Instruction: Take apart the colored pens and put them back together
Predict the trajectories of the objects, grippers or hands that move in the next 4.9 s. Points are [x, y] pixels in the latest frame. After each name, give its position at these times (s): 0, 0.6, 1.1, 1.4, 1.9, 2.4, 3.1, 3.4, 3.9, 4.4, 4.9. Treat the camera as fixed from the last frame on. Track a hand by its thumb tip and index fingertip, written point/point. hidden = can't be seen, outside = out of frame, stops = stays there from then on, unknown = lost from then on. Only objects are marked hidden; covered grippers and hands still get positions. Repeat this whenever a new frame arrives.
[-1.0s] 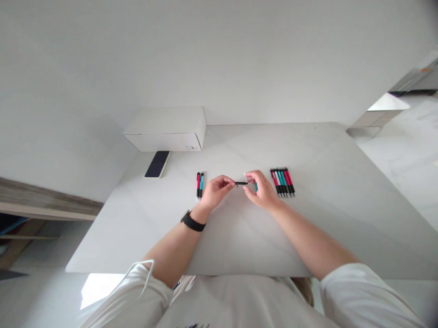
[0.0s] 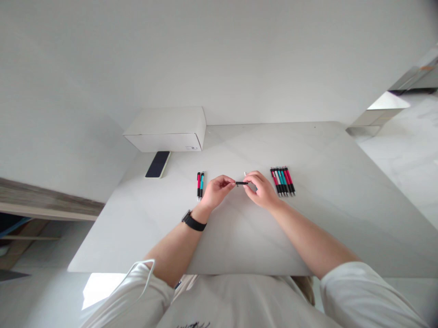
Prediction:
black pen grip section: [241, 183] [237, 185] [232, 176] [231, 176] [233, 178] [236, 182] [235, 181] [233, 176] stops
white ink refill: [246, 177] [246, 177] [246, 177] [246, 177] [246, 177] [246, 177] [246, 177] [246, 177] [238, 187] [242, 196] [252, 169]
right hand: [247, 186]/[244, 183] [245, 186]/[242, 183] [239, 185]/[238, 182] [240, 187]/[239, 184] [246, 181]/[242, 181] [247, 180]/[244, 180] [246, 183]/[241, 179] [251, 180]/[247, 177] [245, 192]/[241, 190] [251, 201]/[246, 198] [255, 170]/[253, 169]

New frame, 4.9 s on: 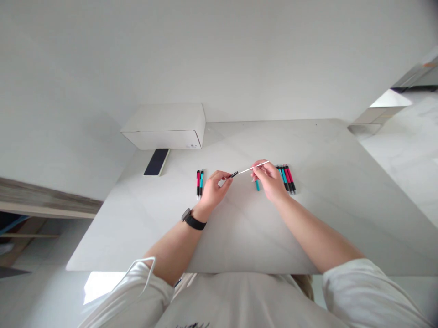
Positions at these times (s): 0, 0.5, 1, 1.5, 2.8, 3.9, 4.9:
black pen grip section: [233, 174] [235, 176] [237, 177] [236, 177] [239, 189] [240, 197] [240, 197]
teal pen barrel: [257, 185] [257, 185] [257, 185] [257, 185] [256, 174] [244, 181] [238, 172]
white ink refill: [254, 168] [252, 170] [247, 173] [246, 172] [250, 191] [252, 197] [252, 197]
left hand: [231, 179]/[232, 178] [231, 181]/[232, 179] [234, 181]/[235, 180] [232, 180]/[234, 180] [235, 191]/[237, 188] [238, 190]/[240, 186] [232, 181]/[233, 178]
right hand: [256, 168]/[253, 168] [252, 170]/[250, 170] [246, 176]/[245, 169] [252, 171]/[250, 170] [262, 179]/[259, 175] [245, 181]/[243, 176] [251, 177]/[249, 177]

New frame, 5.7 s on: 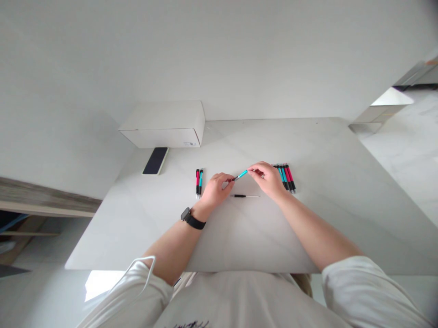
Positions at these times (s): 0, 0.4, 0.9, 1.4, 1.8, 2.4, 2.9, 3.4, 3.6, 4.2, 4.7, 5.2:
black pen grip section: [240, 196] [240, 196] [240, 196] [240, 191] [229, 174] [229, 174] [231, 178] [232, 179] [232, 180] stops
teal pen barrel: [241, 175] [241, 175] [250, 168] [255, 168] [258, 168] [253, 170] [246, 177] [243, 178] [242, 179] stops
white ink refill: [251, 196] [251, 196] [251, 196] [251, 192] [239, 170] [239, 171] [238, 177] hidden hidden hidden hidden hidden
left hand: [232, 183]/[236, 180] [233, 183]/[236, 180] [237, 189]/[238, 180] [239, 193]/[240, 191] [227, 177]/[228, 175] [227, 177]/[227, 175] [229, 180]/[230, 178] [232, 181]/[233, 180] [232, 181]/[233, 180] stops

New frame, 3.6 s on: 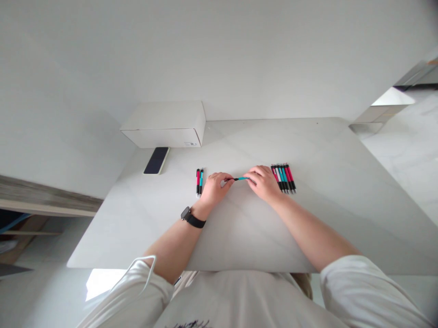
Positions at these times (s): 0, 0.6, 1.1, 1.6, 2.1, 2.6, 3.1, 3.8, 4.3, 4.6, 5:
black pen grip section: [233, 179] [232, 181] [231, 182] [231, 182] [232, 181] [231, 181] [231, 181] [232, 181] [230, 180] [246, 183] [255, 181]
teal pen barrel: [243, 179] [243, 180] [242, 181] [242, 181] [242, 180] [242, 181] [242, 181] [242, 180] [244, 174] [253, 171] [259, 170]
left hand: [233, 181]/[233, 180] [233, 183]/[234, 178] [235, 184]/[234, 179] [234, 184]/[234, 181] [234, 184]/[234, 178] [234, 183]/[235, 181] [234, 183]/[235, 182] [235, 184]/[237, 180] [234, 181]/[234, 178] [244, 198]/[245, 186] [241, 193]/[239, 196]
right hand: [249, 179]/[243, 178] [247, 181]/[243, 179] [246, 182]/[242, 180] [246, 182]/[242, 181] [246, 182]/[242, 180] [246, 182]/[242, 181] [246, 182]/[242, 180] [246, 182]/[240, 179] [249, 174]/[249, 171] [257, 167]/[255, 163] [261, 164]/[263, 159]

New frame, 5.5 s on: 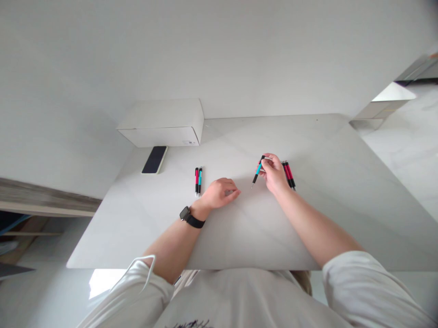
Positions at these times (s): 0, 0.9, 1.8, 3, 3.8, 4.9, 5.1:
black pen grip section: [255, 179] [265, 173] [298, 182] stops
teal pen barrel: [260, 167] [272, 160] [295, 170] stops
teal pen barrel: [201, 175] [201, 175] [201, 175] [227, 180] [240, 180] [240, 173] [240, 174]
black pen grip with white refill: [199, 189] [199, 189] [199, 189] hidden [226, 183] [226, 176] [225, 176]
left hand: [240, 192]/[239, 196] [240, 192]/[238, 196] [239, 192]/[238, 196] [224, 181]/[230, 169] [232, 182]/[230, 177] [229, 177]/[230, 176] [229, 177]/[229, 176]
right hand: [263, 160]/[265, 156] [277, 151]/[277, 148] [291, 165]/[291, 162] [251, 177]/[249, 178] [248, 180]/[246, 179] [249, 170]/[249, 170] [249, 172]/[249, 171]

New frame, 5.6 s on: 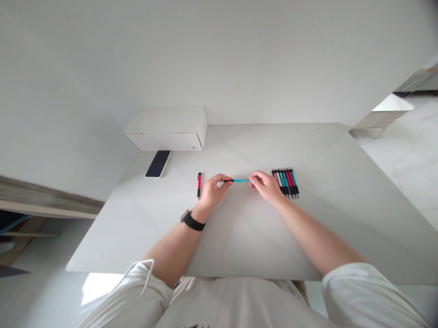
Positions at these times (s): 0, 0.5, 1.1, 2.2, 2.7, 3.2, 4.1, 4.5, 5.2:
teal pen barrel: [242, 180] [241, 180] [242, 178] [242, 178] [246, 175] [260, 169] [258, 180] [265, 168] [259, 185]
black pen grip with white refill: [227, 181] [227, 180] [227, 180] [227, 180] [228, 178] [224, 172] [224, 172] [225, 172] [228, 175]
left hand: [231, 182]/[231, 181] [230, 182]/[230, 180] [230, 181]/[229, 179] [230, 181]/[230, 179] [230, 181]/[229, 179] [225, 176]/[222, 173] [224, 175]/[222, 173] [225, 176]/[223, 173] [228, 177]/[226, 175]
right hand: [251, 178]/[250, 180] [251, 178]/[251, 183] [250, 180]/[250, 176] [250, 180]/[250, 177] [254, 177]/[254, 173] [267, 168]/[266, 167] [261, 178]/[260, 178] [267, 169]/[268, 166] [256, 180]/[256, 177]

